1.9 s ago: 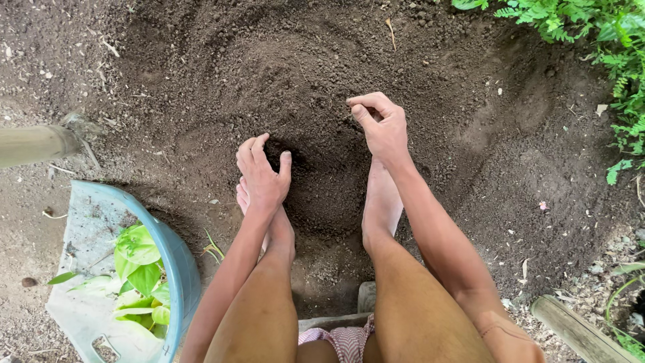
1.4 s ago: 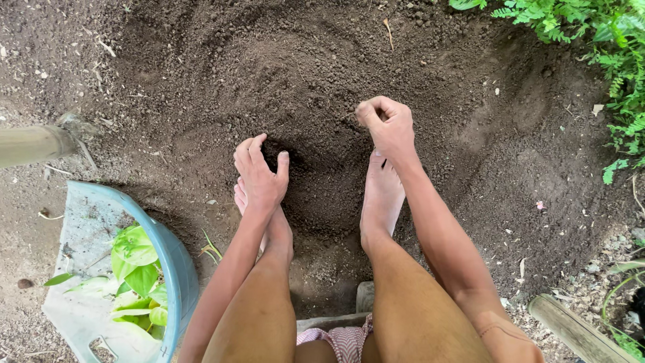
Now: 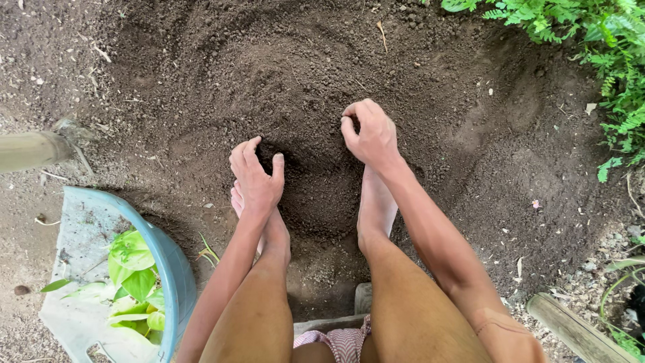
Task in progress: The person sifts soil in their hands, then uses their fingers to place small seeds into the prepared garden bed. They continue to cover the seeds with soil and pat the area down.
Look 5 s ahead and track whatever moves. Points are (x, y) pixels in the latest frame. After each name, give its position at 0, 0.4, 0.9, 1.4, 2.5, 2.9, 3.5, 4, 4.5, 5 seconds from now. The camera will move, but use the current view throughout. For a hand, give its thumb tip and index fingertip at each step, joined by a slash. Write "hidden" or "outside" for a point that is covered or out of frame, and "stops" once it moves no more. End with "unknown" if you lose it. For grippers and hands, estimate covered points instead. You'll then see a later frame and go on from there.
handful of brown soil: (354, 122) (325, 137) (316, 143) (367, 67) (329, 117) (314, 138) (332, 127) (326, 122) (321, 126) (301, 162)
right hand: (340, 111)/(343, 109) (311, 131)/(314, 130) (301, 140)/(304, 139) (352, 54)/(350, 44) (312, 109)/(314, 117) (295, 133)/(308, 137) (304, 133)/(328, 127) (308, 123)/(303, 116) (306, 128)/(306, 118) (288, 169)/(293, 161)

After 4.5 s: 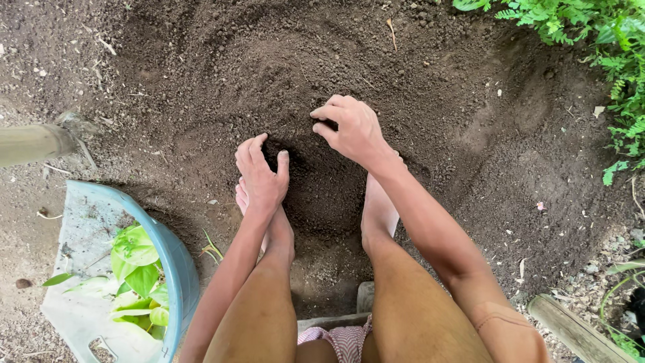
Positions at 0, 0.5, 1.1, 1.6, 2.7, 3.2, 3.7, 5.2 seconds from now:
handful of brown soil: (329, 124) (308, 160) (334, 120) (324, 104) (335, 118) (341, 111) (345, 111) (319, 138)
right hand: (314, 125)/(314, 115) (294, 166)/(300, 159) (318, 118)/(316, 113) (307, 100)/(308, 94) (315, 115)/(321, 113) (321, 112)/(317, 105) (326, 108)/(318, 102) (308, 134)/(311, 130)

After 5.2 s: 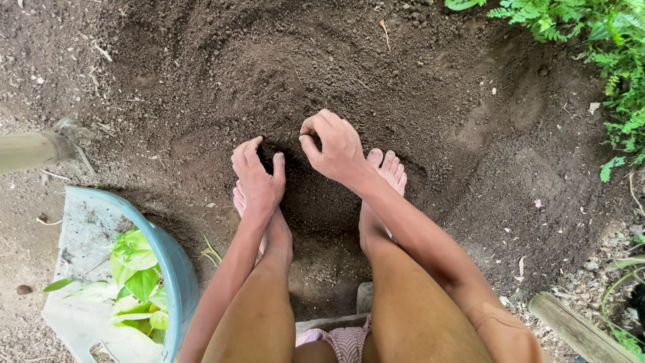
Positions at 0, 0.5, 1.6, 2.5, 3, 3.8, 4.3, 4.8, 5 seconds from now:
handful of brown soil: (314, 140) (328, 141) (330, 138) (356, 112) (349, 92) (341, 118) (329, 130) stops
right hand: (303, 137)/(306, 133) (315, 142)/(319, 137) (313, 135)/(310, 134) (338, 106)/(340, 103) (335, 85)/(337, 83) (323, 111)/(327, 120) (309, 125)/(316, 133) (310, 132)/(315, 129) (314, 130)/(309, 124)

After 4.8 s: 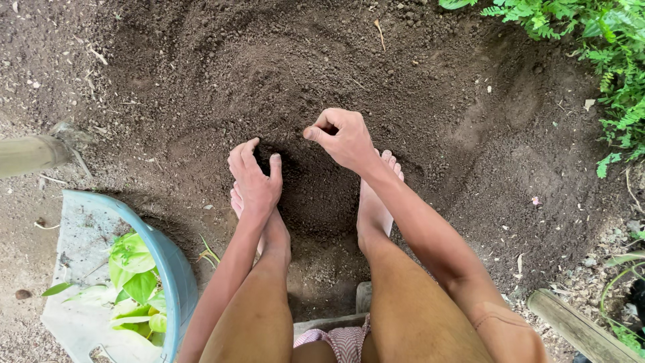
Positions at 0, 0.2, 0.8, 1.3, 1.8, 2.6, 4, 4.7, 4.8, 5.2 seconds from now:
handful of brown soil: (329, 129) (326, 130) (344, 113) (356, 95) (338, 94) (335, 113) (341, 115) (329, 132) (322, 136) (325, 137)
right hand: (307, 133)/(312, 130) (311, 131)/(305, 125) (335, 98)/(333, 103) (353, 78)/(349, 75) (324, 92)/(322, 76) (310, 116)/(324, 105) (332, 109)/(329, 87) (313, 123)/(313, 129) (309, 126)/(306, 133) (298, 139)/(292, 126)

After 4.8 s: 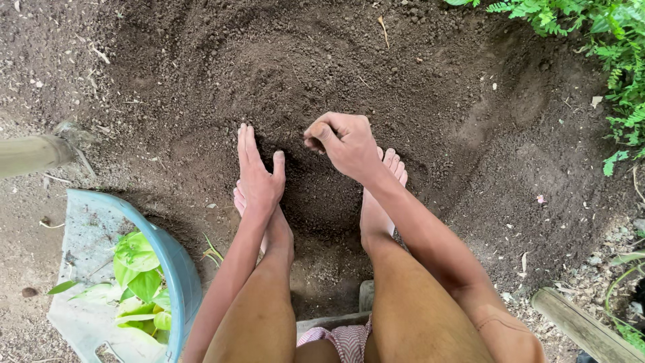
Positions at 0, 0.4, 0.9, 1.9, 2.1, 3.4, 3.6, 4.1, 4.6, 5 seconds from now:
handful of brown soil: (324, 135) (328, 136) (332, 142) (336, 134) (336, 134) (345, 111) (352, 96) (336, 90) (350, 78) (356, 72)
right hand: (312, 125)/(308, 132) (301, 138)/(295, 126) (305, 141)/(292, 133) (310, 136)/(315, 133) (314, 136)/(316, 134) (313, 120)/(331, 106) (321, 99)/(330, 85) (325, 94)/(321, 77) (331, 76)/(333, 73) (323, 73)/(341, 76)

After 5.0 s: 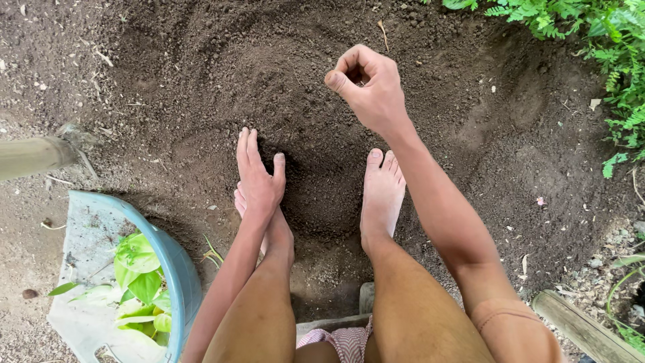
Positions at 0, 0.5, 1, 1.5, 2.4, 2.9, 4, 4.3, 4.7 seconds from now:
handful of brown soil: (357, 76) (372, 82) (358, 99) (361, 97) (353, 84) (357, 78) (350, 74) (348, 76) (361, 86)
right hand: (324, 76)/(342, 79) (326, 102)/(350, 90) (309, 117)/(326, 103) (309, 116)/(355, 101) (317, 87)/(331, 92) (321, 84)/(339, 85) (339, 69)/(337, 57) (333, 66)/(334, 62) (336, 80)/(345, 81)

